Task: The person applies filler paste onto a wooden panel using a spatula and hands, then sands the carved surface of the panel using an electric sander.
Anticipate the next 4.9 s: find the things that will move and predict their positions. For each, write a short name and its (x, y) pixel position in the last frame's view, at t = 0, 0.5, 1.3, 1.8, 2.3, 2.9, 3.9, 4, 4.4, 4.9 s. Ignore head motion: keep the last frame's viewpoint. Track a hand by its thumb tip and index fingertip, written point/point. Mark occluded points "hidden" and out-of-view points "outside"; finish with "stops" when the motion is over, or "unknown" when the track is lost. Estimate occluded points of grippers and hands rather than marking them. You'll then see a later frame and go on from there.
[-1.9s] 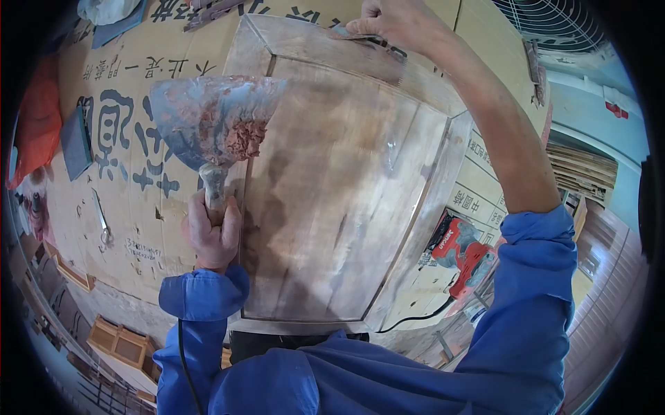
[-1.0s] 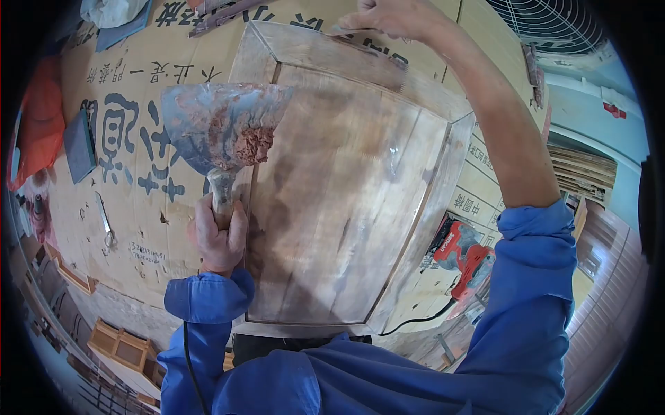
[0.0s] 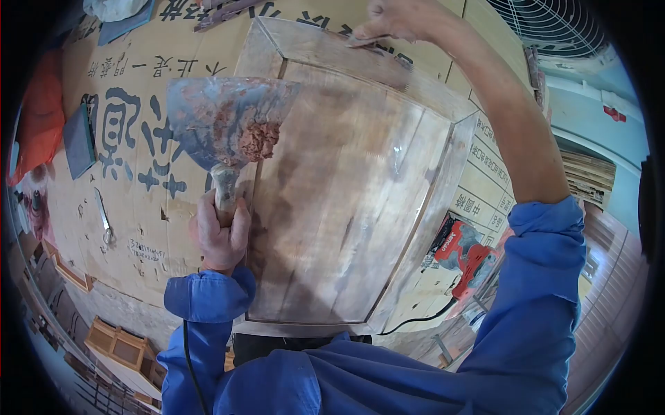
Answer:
wide metal scraper with filler paste: (229, 135) (233, 131) (181, 316) (184, 379) (147, 378) (131, 340) (193, 227) (199, 224) (210, 222) (209, 217)
narrow putty knife: (366, 40) (402, 76) (255, 332) (221, 379) (180, 367) (173, 353) (269, 162) (276, 154) (284, 150) (265, 115)
white bucket lid: hidden hidden hidden hidden hidden hidden (247, 132) (253, 124) (258, 120) (237, 86)
left hand: (238, 202)/(225, 190) (241, 202)/(230, 190) (202, 349)/(207, 348) (207, 394)/(210, 394) (174, 395)/(178, 395) (154, 363)/(155, 361) (194, 247)/(193, 245) (199, 243)/(198, 242) (207, 240)/(207, 239) (210, 237)/(211, 236)
right hand: (349, 42)/(376, 41) (395, 85)/(408, 95) (248, 348)/(249, 321) (224, 384)/(215, 374) (190, 372)/(178, 367) (172, 357)/(171, 347) (261, 149)/(263, 152) (268, 142)/(270, 144) (276, 138)/(279, 140) (254, 105)/(257, 109)

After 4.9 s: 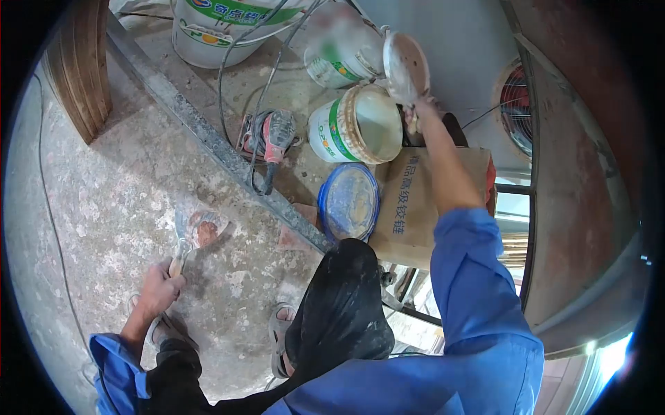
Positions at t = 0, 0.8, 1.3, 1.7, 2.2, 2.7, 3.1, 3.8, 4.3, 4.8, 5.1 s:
wide metal scraper with filler paste: (193, 234) (186, 215) (176, 218) (175, 218) (171, 221) (174, 221) (174, 219) (172, 215) (168, 215) (174, 213) (154, 200)
narrow putty knife: (412, 118) (399, 125) (391, 129) (305, 183) (203, 217) (205, 225) (197, 221) (207, 215) (213, 213) (218, 217) (224, 223)
white bucket lid: (406, 68) (375, 52) stops
left hand: (179, 284)/(179, 281) (184, 276)/(185, 268) (176, 265)/(177, 263) (177, 255)/(179, 263) (177, 258)/(178, 268) (180, 254)/(180, 267) (180, 254)/(182, 269) (175, 247)/(174, 265) (172, 247)/(173, 266) (175, 254)/(175, 268) (160, 250)/(160, 263)
right hand: (410, 100)/(407, 107) (365, 127)/(367, 127) (392, 126)/(387, 127) (314, 181)/(304, 174) (222, 225)/(217, 218) (212, 231)/(205, 221) (209, 231)/(203, 221) (215, 230)/(204, 213) (228, 227)/(217, 210) (218, 214)/(211, 223) (229, 214)/(222, 223)

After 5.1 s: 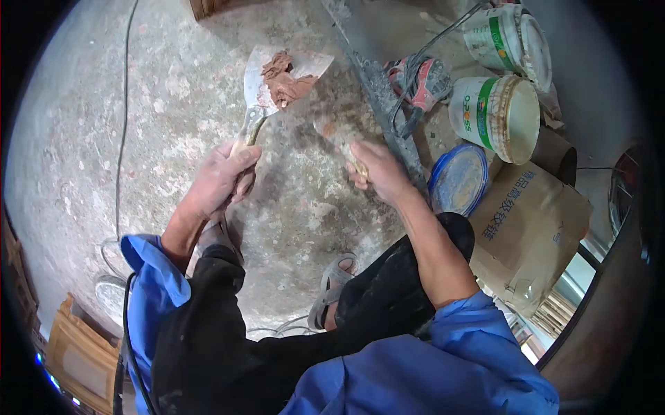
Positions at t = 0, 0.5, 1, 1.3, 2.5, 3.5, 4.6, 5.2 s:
wide metal scraper with filler paste: (272, 91) (319, 89) (329, 71) (333, 85) (349, 76) (343, 81) (542, 123) (543, 134)
narrow putty knife: (344, 148) (374, 116) (433, 158) (546, 157) (351, 150) (343, 139) (522, 134) (524, 146)
green-handled wide brush: hidden hidden hidden hidden hidden (505, 109) (560, 158) (581, 164)
left hand: (257, 150)/(251, 165) (287, 174)/(276, 188) (290, 165)/(282, 177) (301, 172)/(292, 176) (349, 170)/(346, 160) (328, 175)/(328, 159) (511, 153)/(500, 148) (512, 162)/(507, 167)
right hand: (355, 142)/(340, 148) (369, 146)/(380, 108) (424, 178)/(439, 147) (541, 162)/(541, 161) (357, 130)/(337, 129) (504, 129)/(499, 133) (565, 201)/(567, 191) (585, 220)/(588, 208)

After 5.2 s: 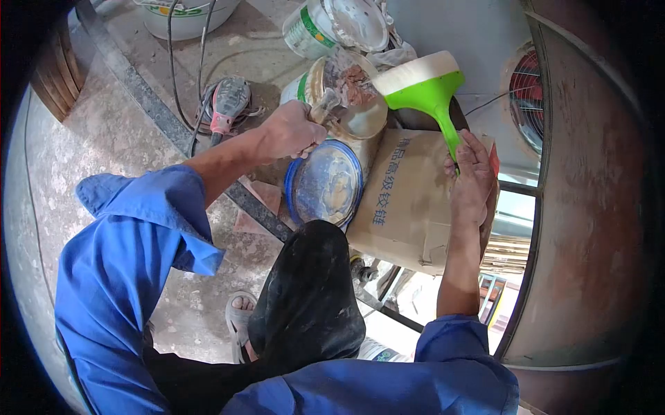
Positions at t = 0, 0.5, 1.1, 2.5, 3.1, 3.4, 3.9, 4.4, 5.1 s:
wide metal scraper with filler paste: (345, 87) (333, 85) (327, 82) (88, 173) (96, 201) (100, 202) stops
narrow putty knife: (326, 112) (314, 113) (309, 111) (107, 219) (118, 202) (114, 207) (115, 203) (106, 187) (107, 213)
green-handled wide brush: (426, 93) (419, 90) (409, 86) hidden hidden hidden hidden hidden hidden
left hand: (319, 136)/(315, 143) (307, 139)/(307, 143) (302, 137)/(299, 141) (105, 249)/(106, 242) (111, 237)/(113, 248) stops
right hand: (462, 150)/(461, 134) (451, 145)/(453, 129) (444, 141)/(449, 124) (111, 203)/(106, 205) (128, 215)/(120, 198) (126, 219)/(114, 206) (125, 209)/(116, 201) (115, 196)/(111, 196) (114, 213)/(110, 203)

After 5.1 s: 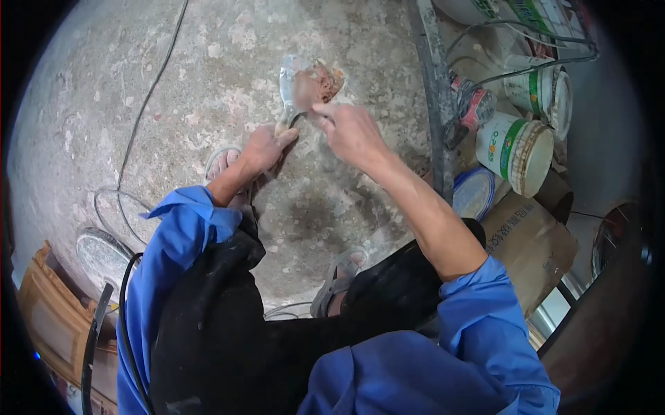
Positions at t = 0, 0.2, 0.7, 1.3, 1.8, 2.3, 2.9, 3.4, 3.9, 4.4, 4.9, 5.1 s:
narrow putty knife: (314, 110) (331, 91) (323, 106) (331, 75) (335, 92) (337, 103) (329, 80) (336, 96) (339, 97) (331, 101) (323, 101) (315, 73)
right hand: (330, 118)/(322, 103) (337, 108)/(328, 96) (331, 131)/(324, 112) (346, 88)/(337, 76) (343, 113)/(334, 93) (354, 125)/(343, 104) (339, 97)/(327, 87) (344, 118)/(336, 96) (356, 110)/(347, 95) (343, 103)/(332, 95) (336, 99)/(321, 94) (330, 90)/(318, 87)

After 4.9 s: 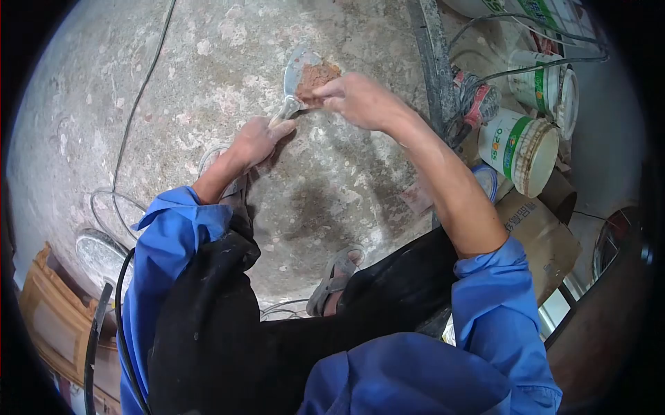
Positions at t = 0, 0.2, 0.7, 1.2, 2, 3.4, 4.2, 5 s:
narrow putty knife: (316, 98) (308, 68) (295, 96) (343, 96) (337, 95) (351, 83) (321, 81) (315, 82)
right hand: (329, 96)/(315, 90) (324, 86)/(312, 83) (318, 95)/(305, 93) (357, 102)/(342, 92) (346, 115)/(341, 102) (366, 103)/(359, 80) (338, 92)/(323, 90) (329, 93)/(315, 89)

